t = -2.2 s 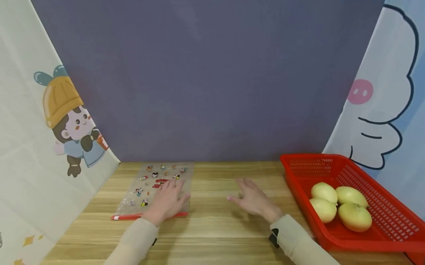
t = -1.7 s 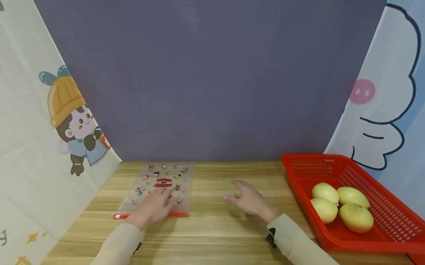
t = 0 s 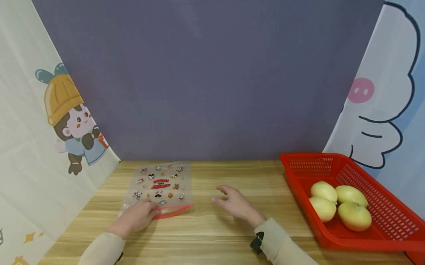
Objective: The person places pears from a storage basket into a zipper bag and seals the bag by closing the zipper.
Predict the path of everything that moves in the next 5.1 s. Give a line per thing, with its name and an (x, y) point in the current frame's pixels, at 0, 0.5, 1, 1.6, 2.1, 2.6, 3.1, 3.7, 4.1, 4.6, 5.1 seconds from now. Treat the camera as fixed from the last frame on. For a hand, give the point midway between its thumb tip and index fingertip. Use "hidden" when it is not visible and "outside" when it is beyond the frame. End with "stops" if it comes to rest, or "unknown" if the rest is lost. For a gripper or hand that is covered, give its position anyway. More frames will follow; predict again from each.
clear zipper bag with red seal and cartoon prints: (159, 188) (163, 189) (169, 190) (174, 192) (177, 192) (180, 193) (181, 194) (197, 193) (196, 189) (199, 192) (206, 191)
left hand: (161, 213) (167, 211) (173, 210) (183, 211) (192, 209) (203, 202) (209, 189) (199, 169) (193, 162) (190, 164) (193, 171)
right hand: (215, 194) (212, 198) (209, 202) (206, 205) (210, 201) (214, 199) (217, 198) (224, 195) (231, 190) (241, 177) (246, 168)

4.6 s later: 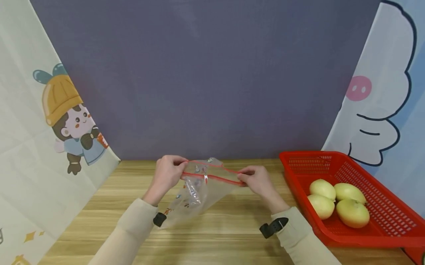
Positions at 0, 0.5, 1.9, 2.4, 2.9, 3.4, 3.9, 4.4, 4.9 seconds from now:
clear zipper bag with red seal and cartoon prints: (198, 191) (205, 190) (205, 183) (207, 182) (207, 182) (191, 200) (187, 200) stops
left hand: (189, 163) (193, 170) (195, 164) (196, 164) (196, 164) (183, 178) (178, 179) stops
right hand: (240, 176) (245, 167) (247, 166) (262, 168) (281, 164) (294, 186) (303, 193) (304, 201) (309, 208)

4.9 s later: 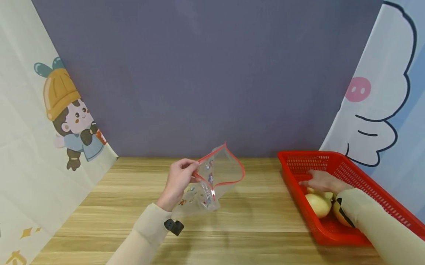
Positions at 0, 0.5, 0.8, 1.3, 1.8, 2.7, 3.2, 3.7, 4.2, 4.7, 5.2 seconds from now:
pale yellow pear: (319, 192) (314, 187) (313, 185) (313, 180) (311, 176) (300, 169) (288, 165) (279, 161) (269, 157) (259, 155) (245, 156)
left hand: (200, 164) (201, 165) (201, 165) (201, 165) (201, 165) (202, 166) (206, 165) (207, 164) stops
right hand: (308, 180) (308, 190) (306, 187) (305, 177) (303, 174) (293, 166) (283, 160) (272, 156) (263, 151) (253, 148) (239, 151)

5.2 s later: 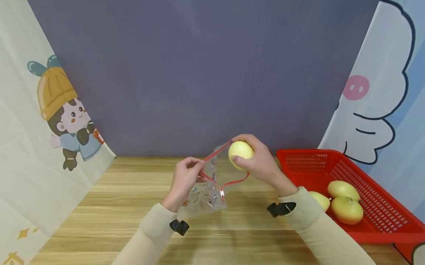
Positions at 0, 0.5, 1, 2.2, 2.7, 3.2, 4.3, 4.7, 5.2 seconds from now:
pale yellow pear: (241, 155) (231, 163) (229, 166) (213, 195) stops
right hand: (235, 150) (223, 160) (221, 164) (233, 161) (242, 159) (257, 158) (288, 161) (297, 166) (305, 174)

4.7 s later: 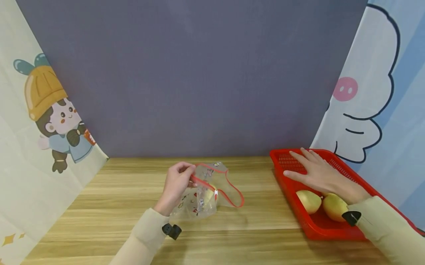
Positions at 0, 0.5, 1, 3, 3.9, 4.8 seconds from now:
pale yellow pear: (309, 202) (309, 202) (309, 202) hidden (301, 176) (289, 162)
right hand: (291, 165) (299, 173) (302, 180) unknown

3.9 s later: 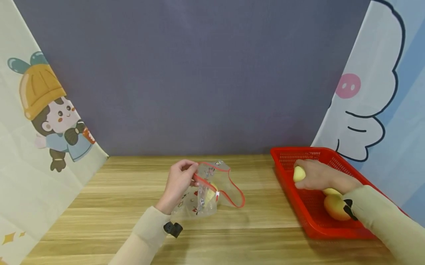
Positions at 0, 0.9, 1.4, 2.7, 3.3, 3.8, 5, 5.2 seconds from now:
pale yellow pear: (303, 175) (289, 161) (282, 161) (253, 169) (236, 174) (229, 174) (206, 197) (207, 197)
right hand: (298, 178) (286, 164) (279, 162) (251, 170) (233, 175) (224, 174) (222, 171) (225, 170)

